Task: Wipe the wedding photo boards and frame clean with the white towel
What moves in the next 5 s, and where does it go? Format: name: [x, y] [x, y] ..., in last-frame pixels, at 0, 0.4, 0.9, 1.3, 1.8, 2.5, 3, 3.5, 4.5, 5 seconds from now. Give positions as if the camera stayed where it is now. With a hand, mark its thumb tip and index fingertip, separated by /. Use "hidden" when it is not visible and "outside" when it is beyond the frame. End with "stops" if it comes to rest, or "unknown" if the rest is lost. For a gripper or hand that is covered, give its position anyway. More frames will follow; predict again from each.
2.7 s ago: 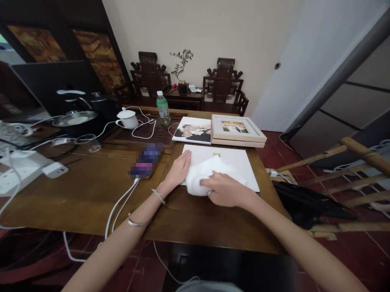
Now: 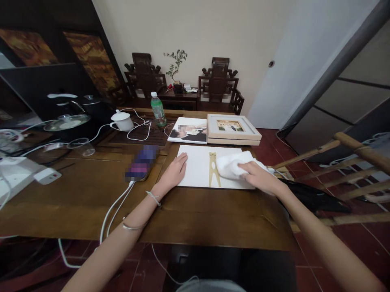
white folded towel: [238, 165] [234, 150] [242, 180] [234, 150] [242, 177] [235, 158] [241, 175] [219, 158] [221, 173] [216, 160]
right hand: [243, 175]/[238, 178] [234, 154]/[229, 156] [255, 194]/[248, 196] [235, 153]/[227, 151] [250, 191]/[243, 192] [234, 168]/[229, 168] [249, 185]/[243, 186] [215, 176]/[204, 171] [216, 195]/[203, 190] [212, 176]/[201, 172]

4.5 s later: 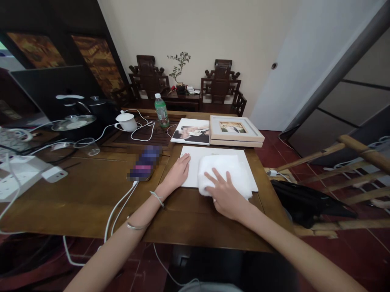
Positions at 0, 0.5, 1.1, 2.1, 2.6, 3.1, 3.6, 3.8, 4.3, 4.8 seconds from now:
white folded towel: [224, 174] [219, 161] [221, 182] [214, 180] [211, 157] [214, 173] [205, 160] [202, 173] [214, 156] [203, 148]
left hand: [189, 165]/[193, 157] [190, 164]/[192, 156] [189, 165]/[192, 157] [189, 164]/[193, 157] [188, 164]/[192, 156] [188, 165]/[193, 157] [183, 154]/[187, 149] [181, 152]/[186, 147] [190, 164]/[192, 157] [190, 165]/[193, 157]
right hand: [218, 197]/[205, 191] [214, 177]/[203, 173] [215, 209]/[203, 204] [208, 203]/[196, 200] [204, 172]/[195, 167] [212, 193]/[202, 189] [195, 178]/[187, 172] [197, 197]/[186, 196] [207, 162]/[200, 162] [196, 146]/[192, 148]

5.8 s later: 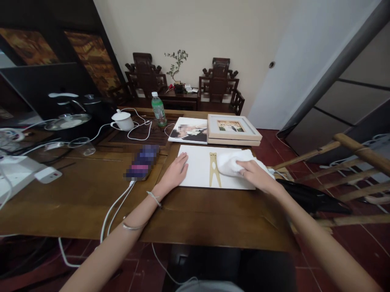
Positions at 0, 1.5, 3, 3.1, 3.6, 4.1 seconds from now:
white folded towel: [241, 163] [237, 154] [245, 178] [240, 167] [228, 174] [221, 157]
right hand: [242, 171]/[238, 175] [237, 161]/[235, 164] [250, 196]/[239, 197] [242, 182]/[230, 180] [230, 197]/[214, 195] [221, 171]/[207, 170]

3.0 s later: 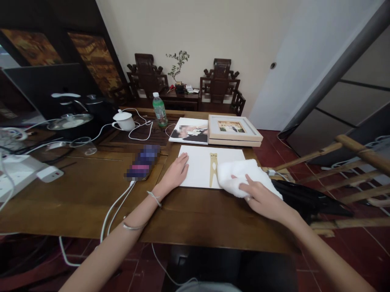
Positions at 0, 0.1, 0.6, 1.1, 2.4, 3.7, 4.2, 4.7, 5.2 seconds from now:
white folded towel: [246, 178] [240, 168] [228, 175] [221, 157] [217, 177] [211, 157] [203, 178] [200, 150] [229, 150]
left hand: [188, 164]/[190, 157] [188, 165]/[190, 157] [188, 164]/[190, 157] [188, 164]/[190, 157] [188, 164]/[191, 156] [188, 162]/[190, 155] [179, 151]/[185, 147] [188, 164]/[193, 156] [188, 164]/[191, 157]
right hand: [250, 197]/[239, 198] [242, 182]/[230, 181] [230, 198]/[214, 195] [221, 172]/[208, 170] [214, 199]/[201, 195] [204, 169]/[195, 164] [199, 197]/[191, 199] [189, 150]/[184, 151] [229, 150]/[221, 150]

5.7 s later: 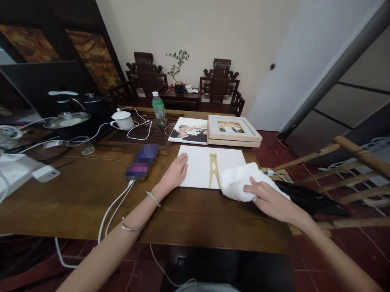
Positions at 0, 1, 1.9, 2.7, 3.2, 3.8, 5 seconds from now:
white folded towel: [247, 181] [246, 177] [248, 183] [243, 171] [238, 158] [248, 183] [220, 165]
right hand: [259, 200]/[246, 204] [254, 200]/[236, 196] [258, 208]/[243, 207] [247, 190]/[234, 188] [241, 168]/[237, 169] [254, 203]/[241, 202] [221, 183]/[208, 182]

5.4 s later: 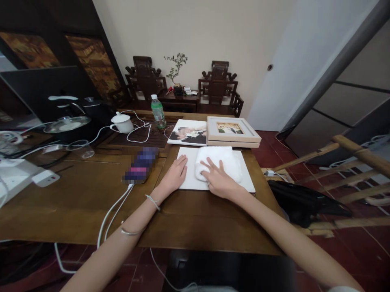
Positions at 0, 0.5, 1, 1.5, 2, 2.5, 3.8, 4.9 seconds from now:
white folded towel: [217, 164] [214, 163] [212, 182] [209, 157] [206, 178] [197, 152] [234, 155] [236, 156]
left hand: [187, 166]/[190, 159] [187, 166]/[189, 159] [186, 166]/[189, 158] [185, 161]/[188, 156] [182, 157]/[186, 154] [188, 167]/[190, 158] stops
right hand: [214, 182]/[201, 177] [211, 179]/[199, 175] [203, 208]/[197, 204] [198, 170]/[192, 164] [202, 196]/[195, 198] [187, 150]/[183, 154] [238, 159]/[229, 160] [240, 158]/[236, 160]

